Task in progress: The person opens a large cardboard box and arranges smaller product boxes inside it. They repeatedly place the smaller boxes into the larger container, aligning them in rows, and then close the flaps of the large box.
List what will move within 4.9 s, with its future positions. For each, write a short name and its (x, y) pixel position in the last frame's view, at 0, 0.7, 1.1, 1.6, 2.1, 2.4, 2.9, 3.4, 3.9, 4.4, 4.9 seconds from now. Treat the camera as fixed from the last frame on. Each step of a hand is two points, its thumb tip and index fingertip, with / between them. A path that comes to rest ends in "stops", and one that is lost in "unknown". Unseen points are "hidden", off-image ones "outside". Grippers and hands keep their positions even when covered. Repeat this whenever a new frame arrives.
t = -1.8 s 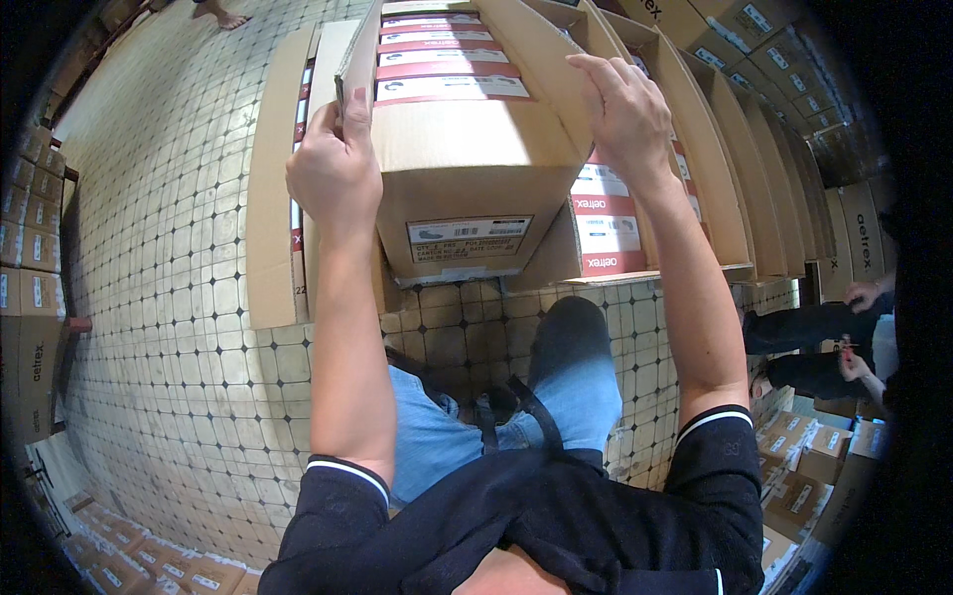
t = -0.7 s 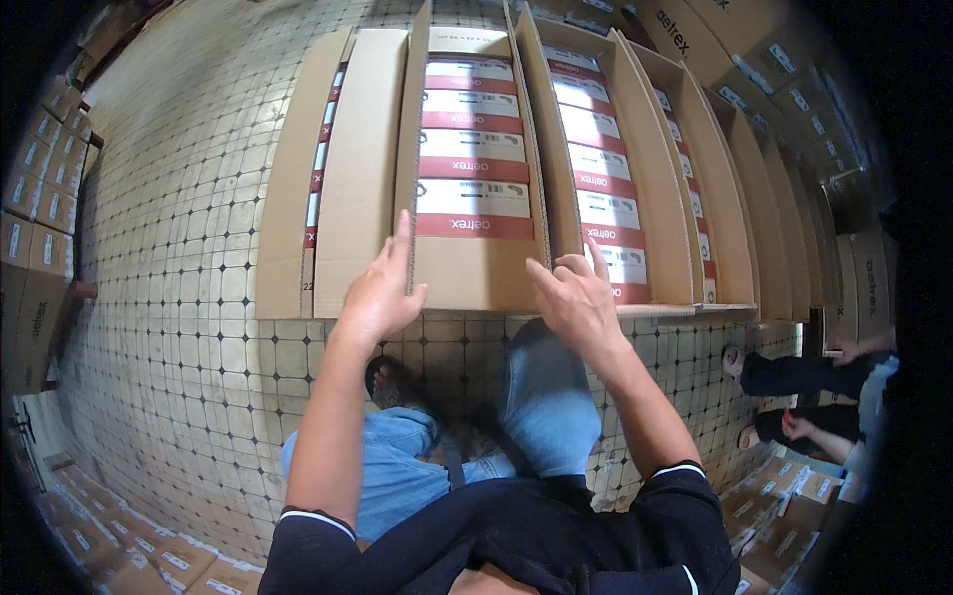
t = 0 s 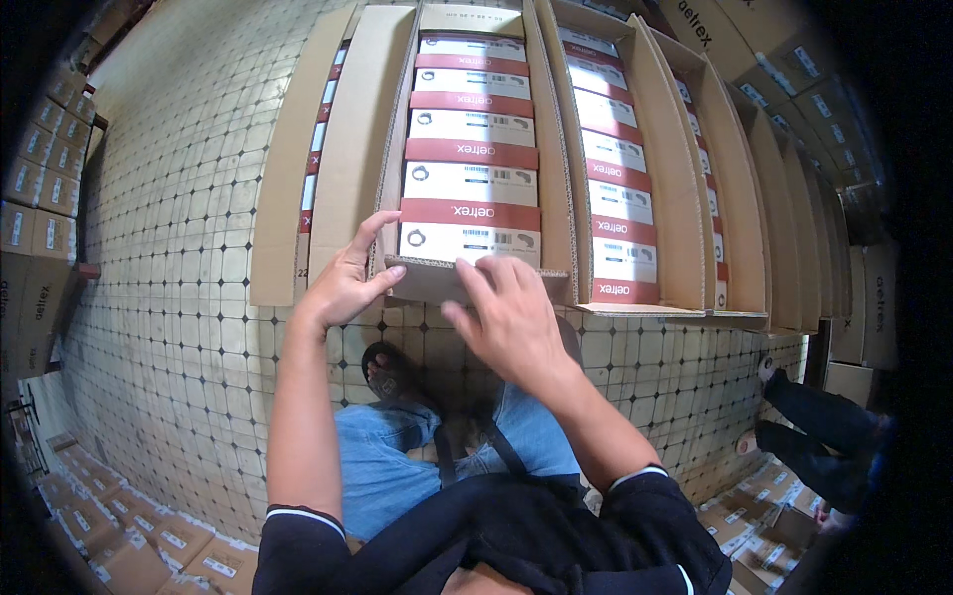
large cardboard carton of shoe boxes: (471, 153) (470, 166) (475, 169) (475, 165) (475, 173) (480, 164) (473, 149) (493, 156) (488, 129) (473, 122) (482, 130)
left hand: (404, 274)/(398, 217) (423, 293)/(408, 220) (433, 305)/(422, 214) (433, 295)/(420, 201) (432, 283)/(426, 202) (449, 185)/(421, 129) (398, 162)/(394, 127) (405, 170)/(398, 131) (402, 174)/(393, 135) (406, 165)/(396, 140) (346, 195)/(337, 169)
right hand: (457, 308)/(465, 259) (547, 202)/(570, 154) (559, 207)/(569, 156) (559, 208)/(570, 158) (558, 208)/(565, 158) (558, 211)/(561, 164) (552, 212)/(563, 168) (477, 36)/(486, 36) outside (450, 219)/(446, 191) (558, 219)/(575, 178)

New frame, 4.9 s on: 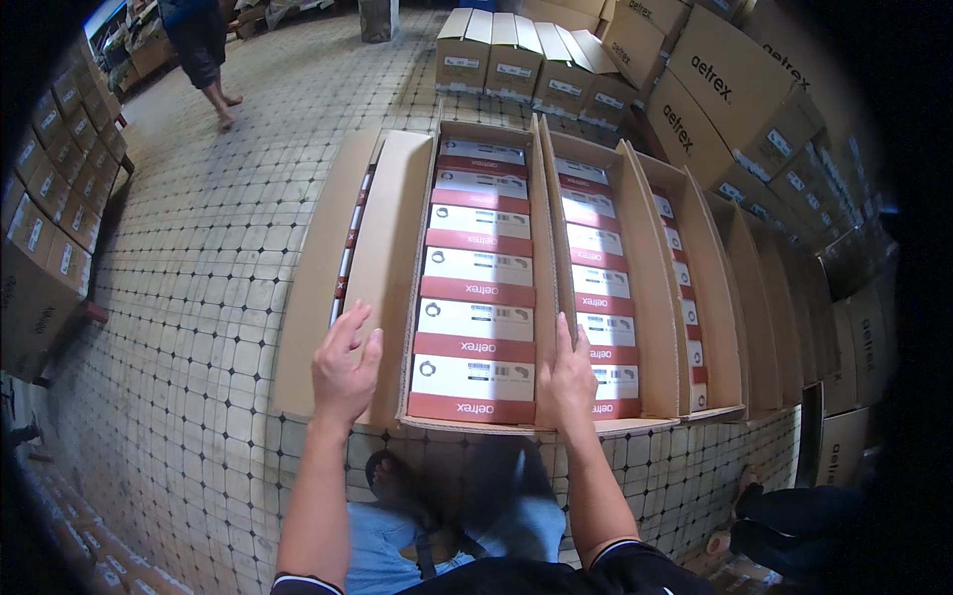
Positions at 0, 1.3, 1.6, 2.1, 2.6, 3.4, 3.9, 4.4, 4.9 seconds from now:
large cardboard carton of shoe boxes: (348, 265) (348, 265) (348, 265) (348, 265) (341, 283) (358, 241) (343, 278) (354, 284) (329, 306)
left hand: (375, 333)/(367, 307) (334, 344)/(326, 310) (338, 346)/(327, 305) (325, 428)/(319, 352) (289, 393)/(282, 393) (235, 178)/(231, 198) (270, 343)/(265, 301) (275, 347)/(278, 308) (271, 355)/(282, 327)
right hand: (550, 353)/(566, 317) (571, 385)/(569, 344) (578, 380)/(575, 341) (384, 407)/(398, 367) (377, 412)/(351, 380) (411, 146)/(422, 140) (394, 380)/(402, 374) (309, 363)/(326, 341) (297, 464)/(299, 439)

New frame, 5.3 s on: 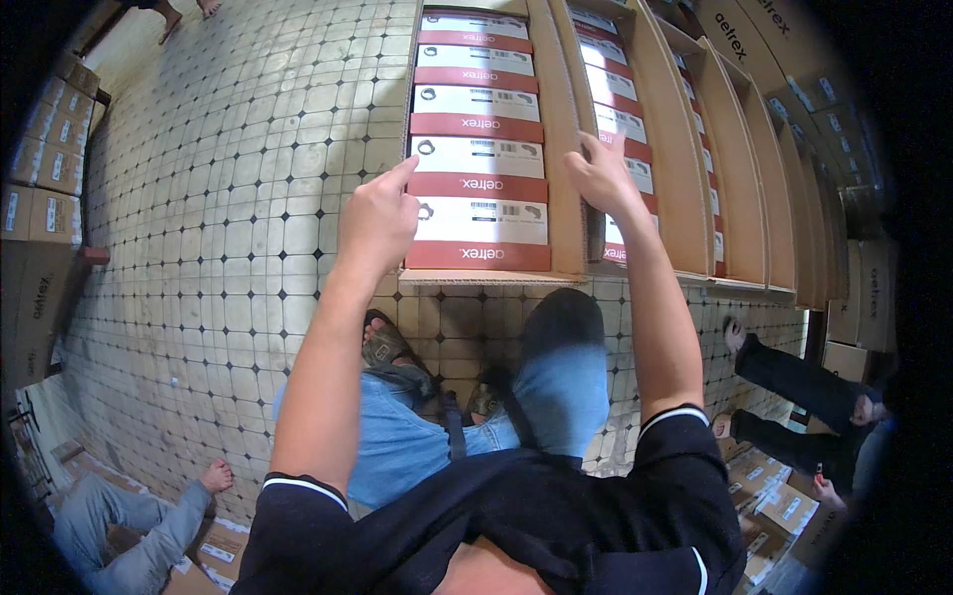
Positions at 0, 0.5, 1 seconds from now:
left hand: (405, 197)/(413, 162) (411, 188)/(413, 151) (420, 165)/(400, 117)

